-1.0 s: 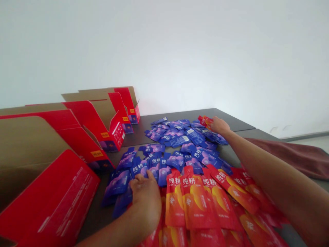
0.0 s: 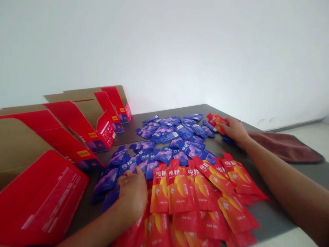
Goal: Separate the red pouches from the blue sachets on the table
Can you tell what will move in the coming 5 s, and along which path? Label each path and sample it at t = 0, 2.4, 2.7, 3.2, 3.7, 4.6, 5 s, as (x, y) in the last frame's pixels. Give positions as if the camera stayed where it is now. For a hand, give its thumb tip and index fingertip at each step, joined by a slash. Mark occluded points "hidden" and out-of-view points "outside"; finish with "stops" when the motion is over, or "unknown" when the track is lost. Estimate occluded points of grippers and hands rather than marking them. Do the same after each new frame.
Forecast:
red and orange pouch: (218, 123) (213, 128) (211, 128) (204, 134) (204, 139) stops
right hand: (220, 124)/(223, 121) (217, 127)/(217, 123) (216, 125)/(214, 124) (209, 132)/(207, 132) (208, 137)/(202, 131) (206, 139)/(204, 142) (205, 141)/(205, 145)

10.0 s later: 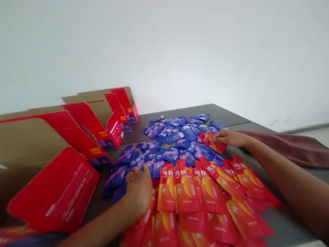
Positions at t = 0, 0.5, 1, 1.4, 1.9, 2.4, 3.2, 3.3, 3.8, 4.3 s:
red and orange pouch: (212, 141) (211, 136) (211, 141) (211, 142) (212, 142) (212, 143) (212, 152) (212, 159) (211, 176) (210, 185)
right hand: (212, 142)/(213, 146) (213, 136)/(208, 140) (213, 139)/(210, 144) (213, 139)/(209, 144) (213, 140)/(209, 145) (213, 140)/(210, 146) (218, 146)/(208, 153) (219, 153)/(207, 160) (222, 175)/(204, 181) (219, 181)/(207, 187)

